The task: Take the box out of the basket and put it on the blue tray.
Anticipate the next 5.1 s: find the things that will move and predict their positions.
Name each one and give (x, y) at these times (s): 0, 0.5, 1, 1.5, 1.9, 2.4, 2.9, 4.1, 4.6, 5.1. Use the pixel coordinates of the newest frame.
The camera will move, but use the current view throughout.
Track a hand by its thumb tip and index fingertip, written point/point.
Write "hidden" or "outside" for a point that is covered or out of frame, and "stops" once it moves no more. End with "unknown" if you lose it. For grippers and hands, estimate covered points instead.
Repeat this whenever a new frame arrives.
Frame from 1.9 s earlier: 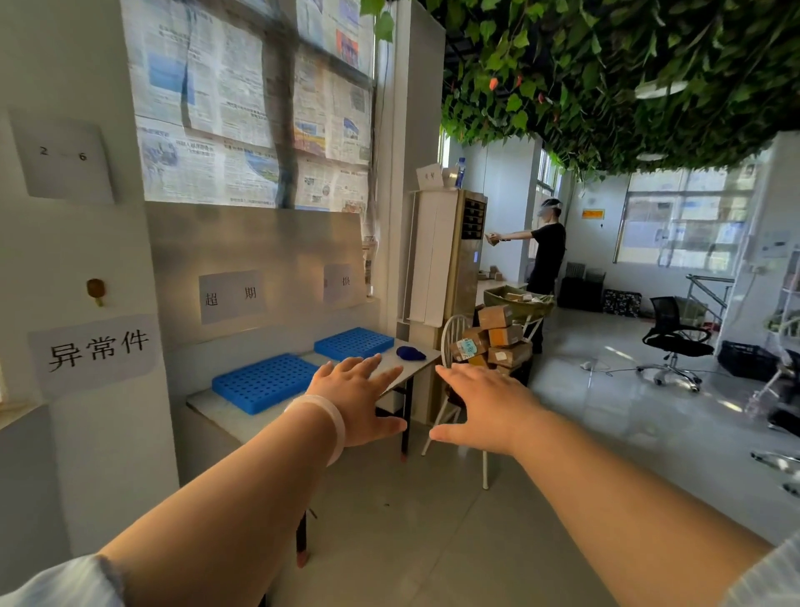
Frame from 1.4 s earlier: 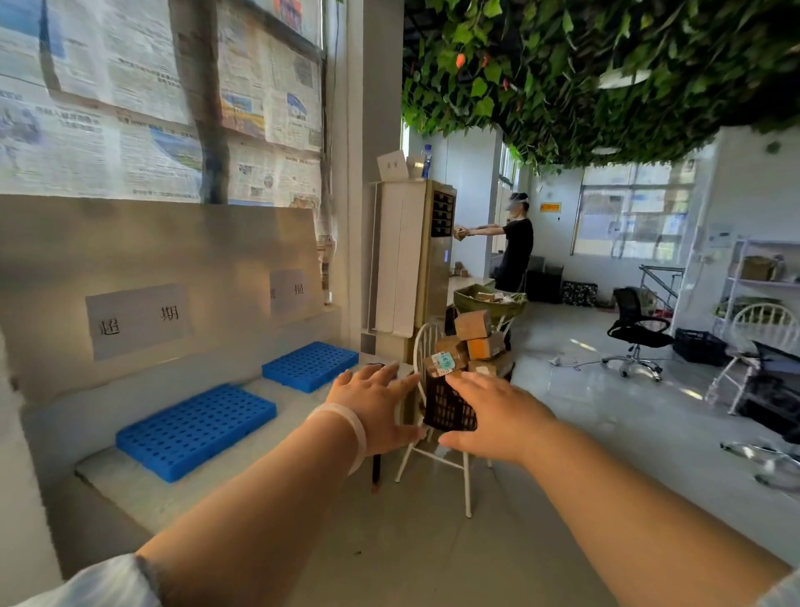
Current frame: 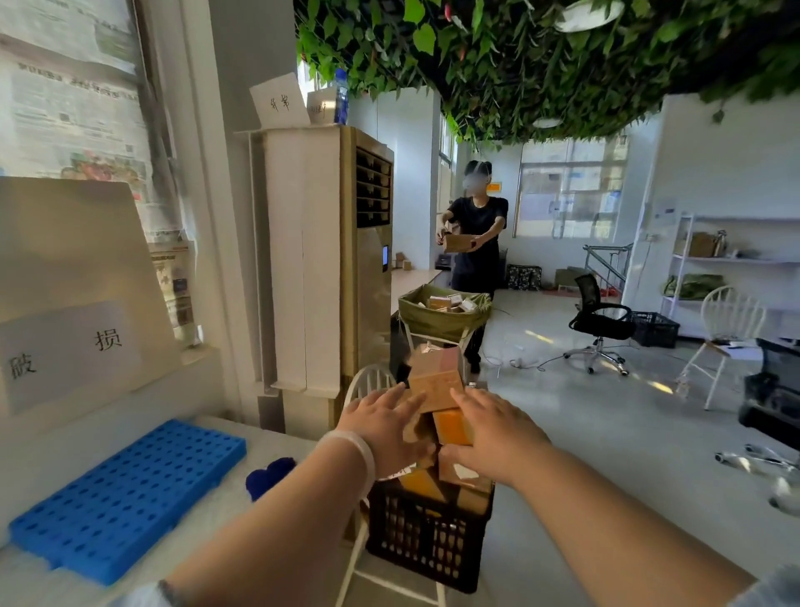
cardboard box with red tape: (435, 378) (435, 378) (435, 378) (439, 379) (431, 373) (395, 344) (356, 377) (161, 488) (47, 545) outside
left hand: (434, 440)/(428, 385) (443, 388)/(443, 358) (462, 369)/(456, 350) (443, 363)/(431, 356) (437, 354)/(421, 352) (406, 335)/(384, 338) (367, 373)/(343, 350) (147, 480)/(139, 447) (85, 511)/outside outside
right hand: (436, 445)/(452, 379) (448, 393)/(459, 356) (467, 366)/(471, 352) (450, 358)/(460, 359) (443, 348)/(451, 354) (408, 335)/(414, 327) (380, 361)/(376, 343) (185, 464)/(175, 427) (69, 523)/(55, 484) outside

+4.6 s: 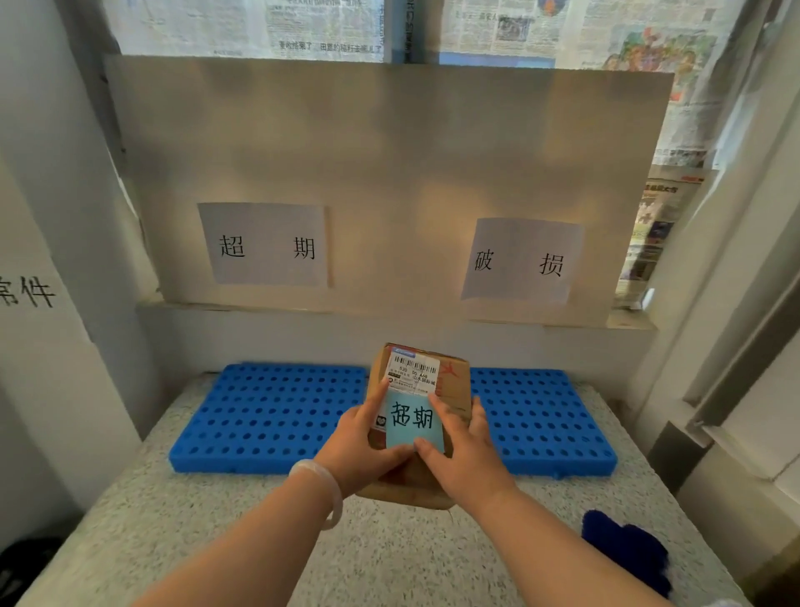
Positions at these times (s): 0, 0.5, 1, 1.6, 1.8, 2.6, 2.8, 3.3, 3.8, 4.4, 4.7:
cardboard box with red tape: (416, 423) (346, 400) (261, 395) (240, 403) (246, 389) (239, 366) stops
left hand: (423, 444)/(390, 370) (345, 407)/(318, 358) (244, 396)/(227, 356) (217, 402)/(215, 367) (221, 388)/(218, 357) (228, 370)/(230, 338) (260, 381)/(266, 340) (464, 550)/(492, 464) outside outside outside
right hand: (414, 438)/(430, 391) (343, 407)/(350, 366) (242, 394)/(268, 357) (218, 396)/(241, 363) (225, 381)/(246, 353) (234, 384)/(262, 349) (259, 400)/(291, 358) (449, 563)/(514, 502) outside unknown

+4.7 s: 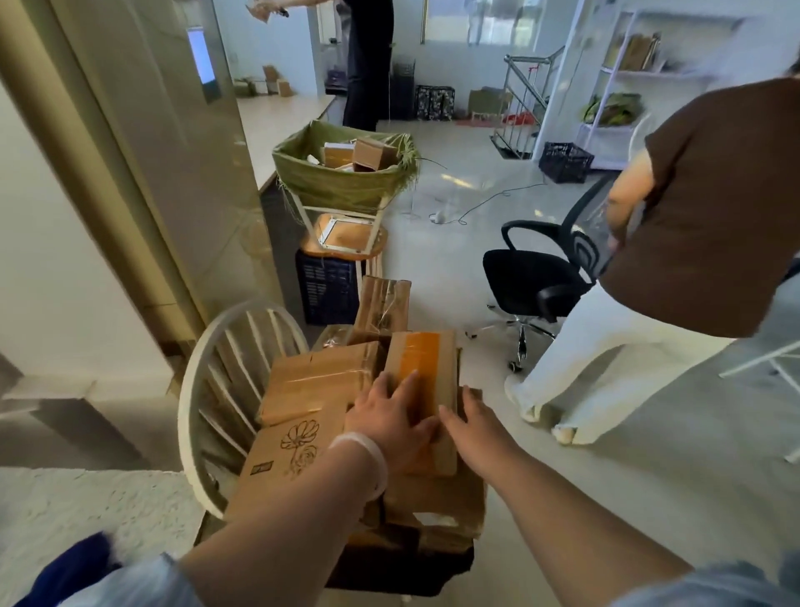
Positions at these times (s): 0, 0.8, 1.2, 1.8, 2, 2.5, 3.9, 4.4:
cardboard box with orange tape: (421, 398) (409, 355) (294, 431) outside outside hidden hidden hidden
left hand: (437, 417)/(417, 363) (467, 397)/(396, 354) (314, 502)/(236, 474) unknown
right hand: (437, 399)/(462, 380) (451, 373)/(449, 356) (353, 472)/(343, 425) outside unknown

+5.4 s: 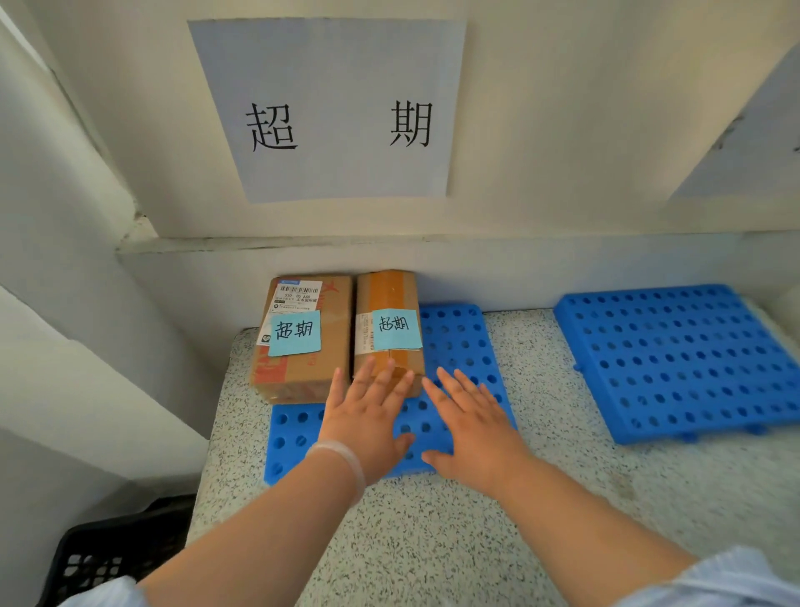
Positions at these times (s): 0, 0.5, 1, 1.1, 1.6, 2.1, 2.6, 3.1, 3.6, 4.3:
left hand: (418, 425)/(411, 362) (657, 552)/(658, 454) outside outside outside outside outside outside outside outside
right hand: (420, 445)/(427, 369) (629, 582)/(657, 480) outside outside outside outside outside outside outside outside

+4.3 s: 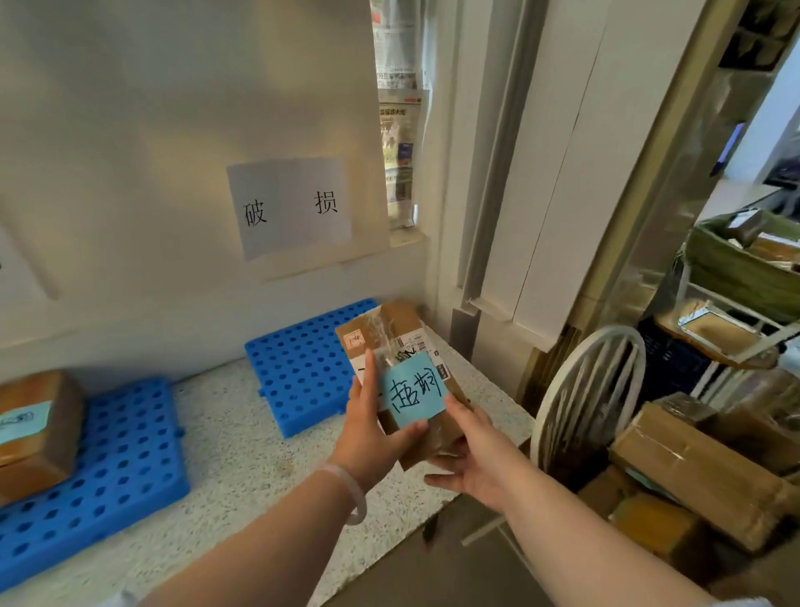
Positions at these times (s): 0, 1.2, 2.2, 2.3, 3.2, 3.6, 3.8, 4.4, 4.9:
cardboard box with flower drawing: (402, 382) (137, 447) (112, 426) (110, 416) (105, 394) (105, 394) (105, 394) hidden hidden
left hand: (428, 423)/(374, 347) (108, 454)/(79, 429) (82, 470)/(79, 444) (71, 458)/(73, 432) (129, 451)/(101, 406) (284, 424)/(269, 368) (380, 421)/(374, 363) (681, 462)/(679, 405) (689, 446)/(656, 391)
right hand: (438, 400)/(441, 405) (111, 457)/(135, 404) (110, 494)/(102, 427) (115, 478)/(104, 418) (133, 462)/(128, 394) (283, 446)/(296, 377) (371, 441)/(395, 376) (684, 477)/(734, 435) (755, 464)/(793, 468)

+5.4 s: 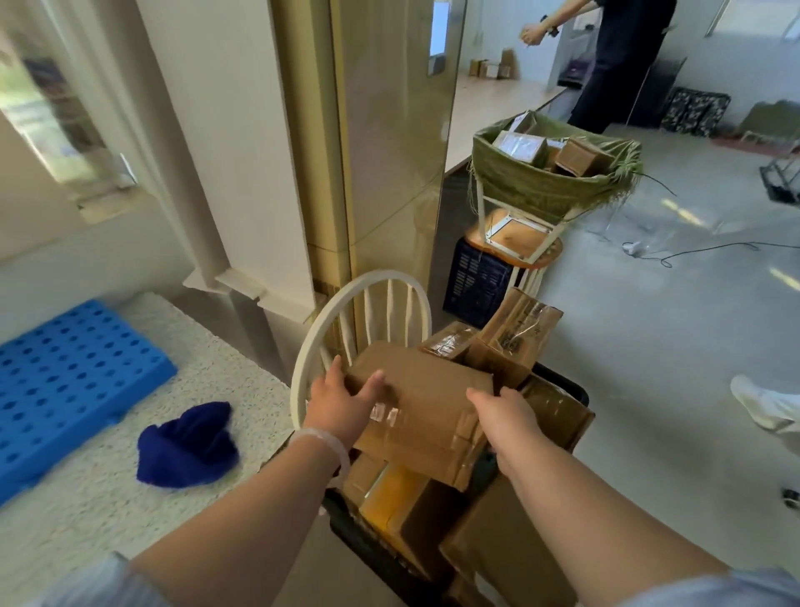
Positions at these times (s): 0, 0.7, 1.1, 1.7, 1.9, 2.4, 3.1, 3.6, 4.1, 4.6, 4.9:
wide plain cardboard box: (415, 411) (348, 379) (324, 379) (320, 378) (310, 379) (297, 376) (283, 379) (249, 352) (267, 333) (215, 360) (96, 417)
left hand: (385, 365)/(341, 353) (317, 396)/(267, 355) (263, 346)/(230, 343) (290, 393)/(233, 344) (259, 364)/(220, 361) (250, 376)/(200, 346) (221, 378)/(165, 362) (194, 373)/(113, 382) (236, 373)/(140, 364) (195, 403)/(119, 370) (75, 461)/(14, 439)
right hand: (469, 388)/(498, 387) (389, 366)/(418, 345) (399, 336)/(406, 348) (369, 348)/(397, 334) (373, 337)/(389, 352) (351, 377)/(378, 356) (331, 358)/(356, 323) (276, 382)/(352, 325) (282, 365)/(329, 329) (250, 364)/(288, 308) (122, 407)/(117, 342)

